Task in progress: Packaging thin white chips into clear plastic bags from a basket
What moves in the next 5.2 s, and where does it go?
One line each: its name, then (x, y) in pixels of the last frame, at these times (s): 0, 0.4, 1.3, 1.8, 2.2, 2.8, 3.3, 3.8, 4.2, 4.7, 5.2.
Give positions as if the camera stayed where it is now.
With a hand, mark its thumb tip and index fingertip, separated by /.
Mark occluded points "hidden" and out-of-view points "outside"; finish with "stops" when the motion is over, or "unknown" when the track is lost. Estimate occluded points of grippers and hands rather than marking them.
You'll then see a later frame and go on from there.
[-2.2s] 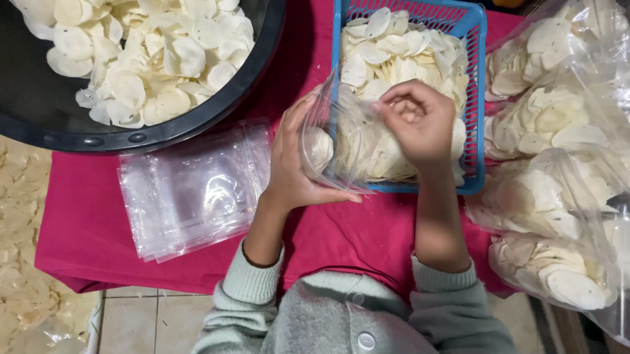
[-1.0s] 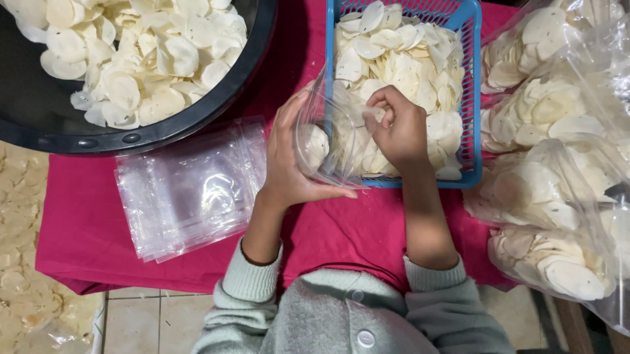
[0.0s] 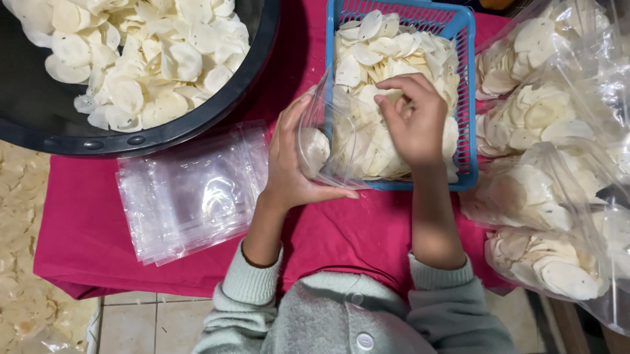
clear zip bag partly filled with chips: (329, 140) (331, 139) (328, 139) (328, 139) (327, 140) (330, 136) (327, 137) (290, 148) (297, 138) (319, 136) (322, 135)
thin white chip: hidden hidden hidden (378, 86) (346, 122) (320, 139) (318, 139) hidden hidden hidden hidden
thin white chip: hidden hidden hidden hidden hidden hidden (405, 82) (296, 152) (294, 146) hidden hidden
left hand: (361, 193)/(306, 100) (361, 192)/(307, 100) (360, 192)/(306, 99) (361, 192)/(306, 99) (361, 193)/(306, 100) (359, 189)/(303, 105) (360, 188)/(304, 102) (340, 200)/(262, 107) (346, 189)/(273, 101) (353, 192)/(297, 97) (355, 185)/(299, 95)
right hand: (381, 100)/(380, 87) (373, 117)/(375, 103) (378, 98)/(371, 80) (381, 90)/(378, 87) (385, 107)/(370, 95) (357, 119)/(360, 107) (437, 86)/(448, 83) (408, 111)/(405, 107) (381, 117)/(382, 107) (375, 107)/(378, 102) (414, 123)/(409, 113)

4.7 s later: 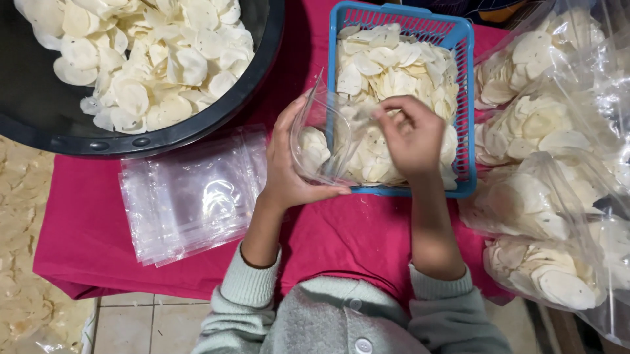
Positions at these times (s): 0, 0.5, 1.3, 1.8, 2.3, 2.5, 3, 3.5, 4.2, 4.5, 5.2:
clear zip bag partly filled with chips: (323, 140) (326, 138) (326, 140) (326, 141) (320, 144) (321, 141) (326, 141) (328, 140) (329, 140) (329, 139) (312, 156)
thin white chip: hidden hidden (406, 147) (315, 147) (311, 151) (316, 142) hidden hidden hidden hidden hidden
thin white chip: hidden hidden hidden hidden (401, 166) (397, 153) (319, 145) (319, 142) (321, 142) hidden hidden
thin white chip: hidden hidden hidden hidden hidden hidden hidden (394, 142) (398, 106) (322, 144) (310, 156)
left hand: (355, 195)/(302, 102) (357, 188)/(304, 100) (356, 199)/(304, 108) (358, 192)/(305, 104) (349, 197)/(299, 107) (354, 199)/(301, 104) (357, 193)/(304, 103) (357, 195)/(306, 104) (358, 193)/(307, 102) (359, 195)/(306, 103) (355, 205)/(288, 121)
right hand: (377, 112)/(380, 108) (415, 128)/(411, 118) (410, 145)/(415, 139) (377, 122)/(383, 100) (401, 173)/(403, 163) (403, 149)/(403, 148) (408, 130)/(396, 117) (388, 152)/(389, 132) (428, 93)/(440, 81) (409, 100)/(411, 97) (382, 132)/(386, 110)

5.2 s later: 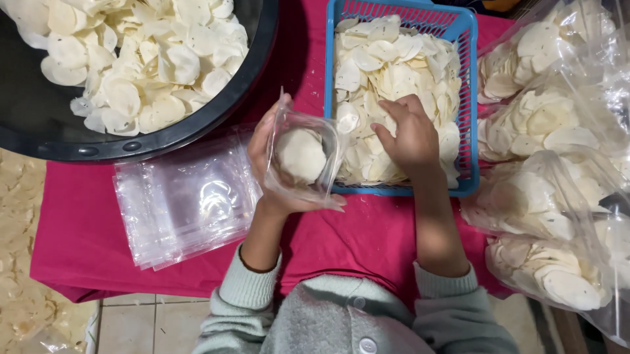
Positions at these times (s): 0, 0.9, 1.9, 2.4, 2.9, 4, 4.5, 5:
clear zip bag partly filled with chips: (303, 154) (322, 134) (319, 136) (320, 135) (323, 133) stops
left hand: (349, 204)/(277, 119) (354, 184)/(293, 98) (344, 182)/(292, 99) (348, 181)/(296, 98) (350, 180)/(298, 98) stops
right hand: (377, 128)/(381, 105) (375, 126)/(379, 121) (383, 104)/(381, 101) (397, 98)/(394, 101) (356, 131)/(351, 112) (366, 132)/(359, 111) (360, 126)/(354, 118) (387, 96)/(393, 86)

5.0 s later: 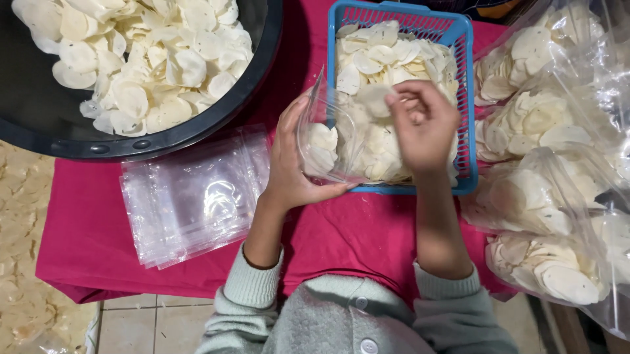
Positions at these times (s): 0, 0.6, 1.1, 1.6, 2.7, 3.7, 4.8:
clear zip bag partly filled with chips: (330, 138) (330, 138) (330, 136) (331, 136) (332, 138) (321, 136) (407, 221)
thin white chip: (375, 99) (325, 138) (324, 137) hidden hidden hidden hidden
left hand: (357, 183)/(305, 103) (354, 180)/(306, 101) (357, 183)/(305, 102) (354, 179)/(306, 102) (355, 182)/(307, 103) (296, 196)/(284, 92) (400, 276)/(380, 187)
right hand: (389, 99)/(395, 90) (385, 112)/(382, 101) (363, 133)/(359, 112) (427, 80)/(441, 68) (419, 109)/(427, 106) (310, 207)/(345, 133) (387, 283)/(398, 172)

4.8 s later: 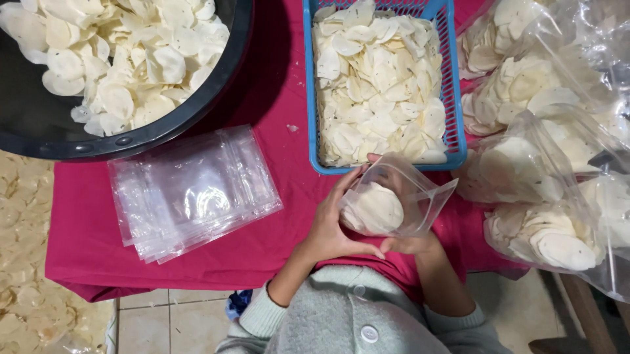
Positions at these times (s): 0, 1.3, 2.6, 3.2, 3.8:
clear zip bag partly filled with chips: (389, 200) (387, 216) (326, 188) (343, 183) (276, 103)
thin white chip: hidden hidden hidden (353, 175) (280, 118)
left hand: (385, 256)/(361, 168) (371, 219)/(358, 195) (380, 217)/(286, 166) (372, 204)/(297, 164) (321, 140)/(241, 71)
right hand: (371, 262)/(378, 152) (377, 230)/(386, 215) (415, 131)/(406, 119) (396, 173)/(409, 146) (358, 144)/(357, 135)

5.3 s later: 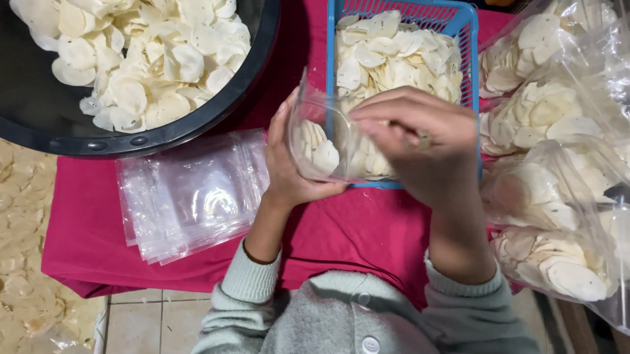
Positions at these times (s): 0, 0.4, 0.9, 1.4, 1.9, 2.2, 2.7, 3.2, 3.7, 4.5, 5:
thin white chip: hidden (433, 133) (430, 102) hidden hidden hidden hidden hidden hidden hidden hidden
thin white chip: hidden hidden hidden hidden (402, 107) (340, 120) hidden hidden hidden hidden hidden
thin white chip: hidden hidden hidden hidden hidden hidden (391, 141) (392, 141) (358, 129) (319, 135) (323, 137)
thin white chip: hidden hidden hidden hidden hidden hidden hidden hidden hidden (371, 134) (411, 112)
left hand: (354, 177)/(284, 107) (357, 173)/(295, 104) (360, 188)/(298, 109) (359, 185)/(298, 110) (360, 185)/(298, 110) (361, 183)/(300, 110) (360, 186)/(298, 110) (361, 186)/(300, 110) (361, 182)/(301, 110) (355, 174)/(288, 105) (358, 177)/(297, 106)
right hand: (365, 126)/(363, 119) (432, 141)/(431, 123) (434, 107)/(454, 83) (393, 114)/(388, 102) (408, 112)/(419, 95) (356, 129)/(358, 110) (385, 150)/(390, 129) (385, 151)/(387, 132) (380, 133)/(390, 111) (368, 139)/(367, 128) (422, 111)/(425, 97)

